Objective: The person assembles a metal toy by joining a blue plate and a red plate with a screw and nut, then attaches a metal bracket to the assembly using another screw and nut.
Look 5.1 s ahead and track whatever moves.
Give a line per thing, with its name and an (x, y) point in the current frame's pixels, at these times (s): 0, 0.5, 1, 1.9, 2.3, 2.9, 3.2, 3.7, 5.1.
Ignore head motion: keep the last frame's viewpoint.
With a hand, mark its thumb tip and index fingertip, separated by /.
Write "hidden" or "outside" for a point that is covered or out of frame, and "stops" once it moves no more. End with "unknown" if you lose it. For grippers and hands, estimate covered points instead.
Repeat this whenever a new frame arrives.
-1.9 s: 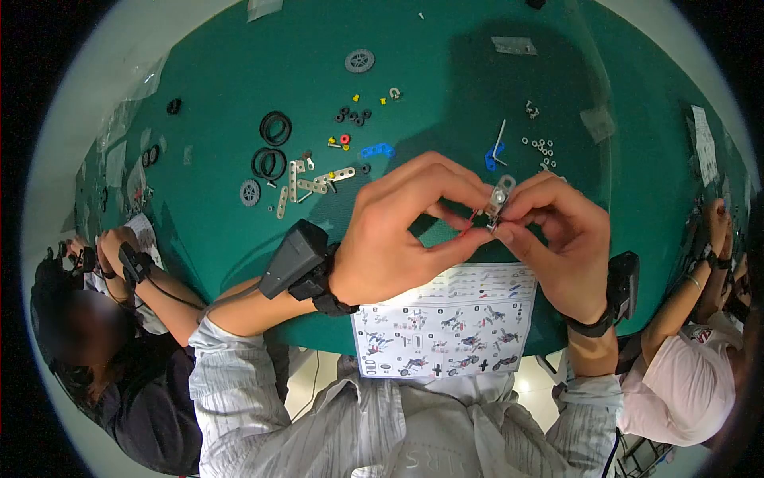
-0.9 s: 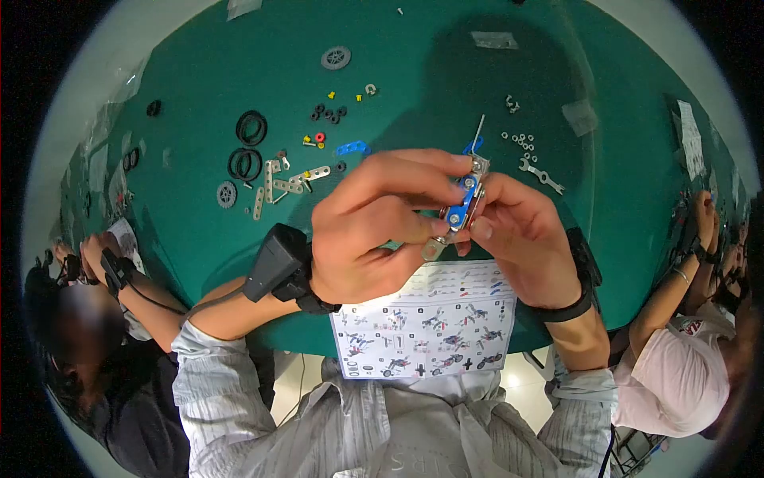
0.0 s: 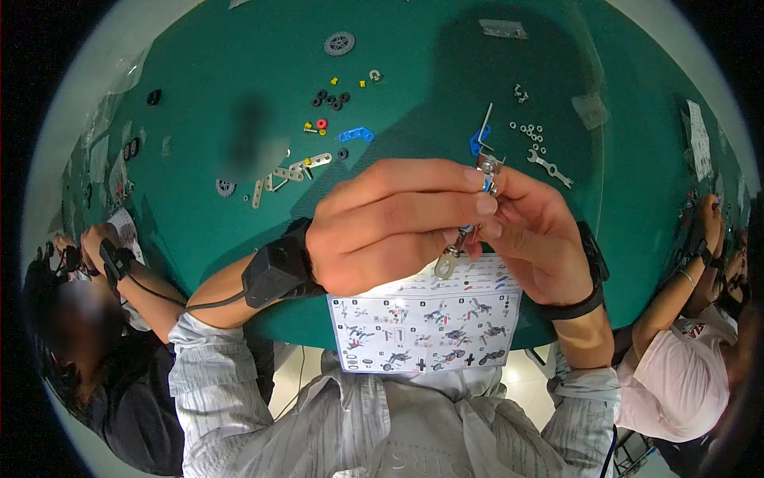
metal toy assembly with blue and red plates: (480, 206) (482, 206) (485, 205) (490, 212) (488, 215) (481, 213) (484, 195) (485, 181) (455, 179)
left hand: (451, 226)/(439, 230) (446, 232)/(438, 231) (445, 230)/(437, 232) (448, 240)/(438, 239) (446, 238)/(442, 239) (453, 235)/(449, 233) (446, 225)/(457, 208) (466, 207)/(465, 169) (455, 199)/(446, 162)
right hand: (485, 221)/(478, 208) (487, 221)/(480, 213) (491, 223)/(479, 216) (498, 238)/(475, 214) (493, 238)/(477, 219) (496, 224)/(483, 213) (501, 214)/(498, 203) (499, 205)/(496, 187) (482, 185)/(479, 176)

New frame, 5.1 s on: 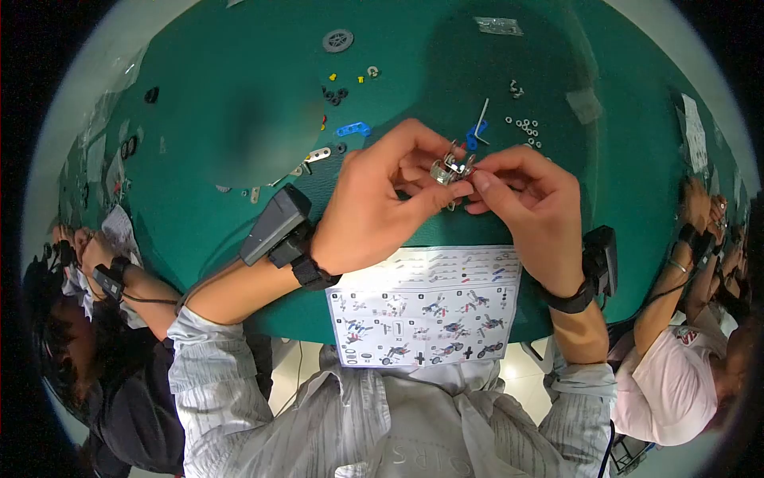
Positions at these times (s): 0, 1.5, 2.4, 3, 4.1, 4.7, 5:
metal toy assembly with blue and red plates: (452, 171) (458, 158) (475, 158) (487, 159) (627, 129) (679, 135) (670, 131)
left hand: (452, 191)/(443, 154) (460, 189)/(469, 167) (455, 180)/(462, 164) (453, 185)/(450, 159) (211, 123)/(207, 118) (295, 129)/(290, 106) (498, 129)/(502, 109)
right hand: (479, 177)/(475, 168) (473, 187)/(469, 175) (477, 184)/(476, 168) (491, 182)/(488, 166) (621, 163)/(591, 119) (676, 166)/(647, 123) (674, 163)/(641, 122)

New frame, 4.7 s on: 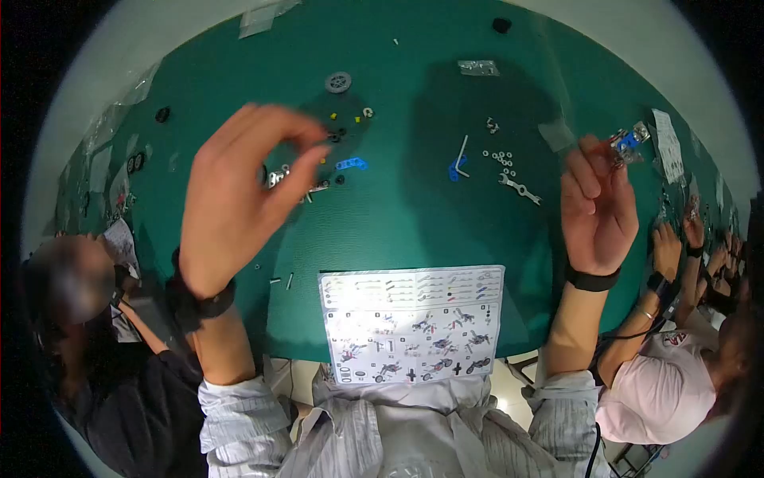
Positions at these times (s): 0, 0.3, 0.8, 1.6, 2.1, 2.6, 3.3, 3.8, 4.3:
metal toy assembly with blue and red plates: (628, 143) (619, 141) (594, 142) (545, 140) (538, 144) (540, 150) (532, 147) (518, 148) (464, 182)
left hand: (313, 156)/(309, 137) (475, 160)/(479, 143) (482, 153)/(481, 143) (446, 248)/(441, 236) (442, 236)/(438, 225) (444, 235)/(443, 227) (439, 225)/(436, 213) (429, 215)/(424, 202) (420, 172)/(424, 176)
right hand: (628, 171)/(599, 139) (625, 168)/(592, 139) (598, 169)/(577, 146) (559, 167)/(531, 142) (557, 167)/(529, 148) (550, 157)/(523, 143) (542, 154)/(519, 150) (526, 171)/(509, 161) (470, 203)/(473, 183)

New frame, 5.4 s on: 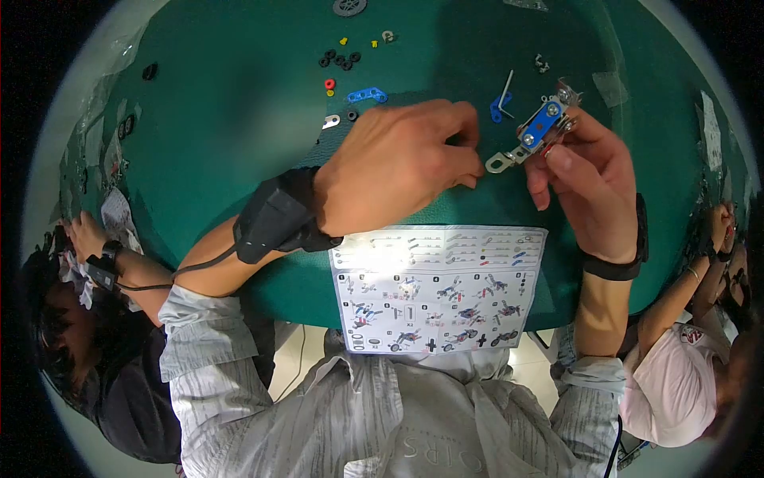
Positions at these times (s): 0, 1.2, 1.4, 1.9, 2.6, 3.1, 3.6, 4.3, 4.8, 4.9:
metal toy assembly with blue and red plates: (541, 127) (520, 146) (520, 146) (525, 159) (524, 169) (521, 172) (517, 178) (498, 141) (497, 144) (499, 148)
left hand: (460, 181)/(470, 165) (490, 167)/(487, 143) (492, 172)/(492, 137) (494, 184)/(500, 140) (496, 189)/(508, 162) (491, 196)/(504, 152) (497, 212)/(504, 166) (495, 160)/(497, 144) (493, 160)/(496, 154) (494, 170)/(495, 158)
right hand: (553, 147)/(542, 145) (524, 183)/(523, 158) (525, 184)/(522, 160) (526, 195)/(526, 172) (525, 206)/(528, 184) (528, 205)/(527, 184) (529, 206)/(526, 181) (522, 169)/(516, 147) (517, 171)/(510, 153) (516, 175)/(508, 159)

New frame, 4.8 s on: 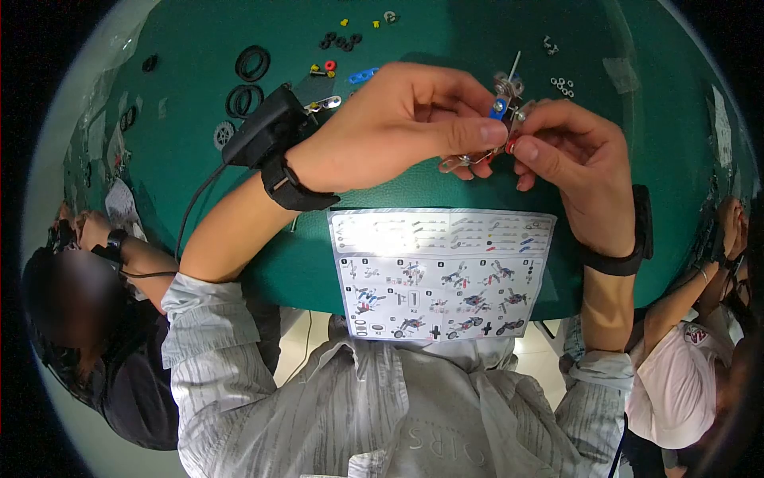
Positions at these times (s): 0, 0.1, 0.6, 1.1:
metal toy assembly with blue and red plates: (501, 119) (504, 123) (511, 146) (512, 154)
left hand: (497, 135)/(500, 130) (498, 145)/(499, 135) (492, 176)/(508, 146) (492, 184)/(505, 149)
right hand: (522, 147)/(515, 130) (521, 151)/(513, 135) (520, 170)/(515, 161) (524, 179)/(517, 172)

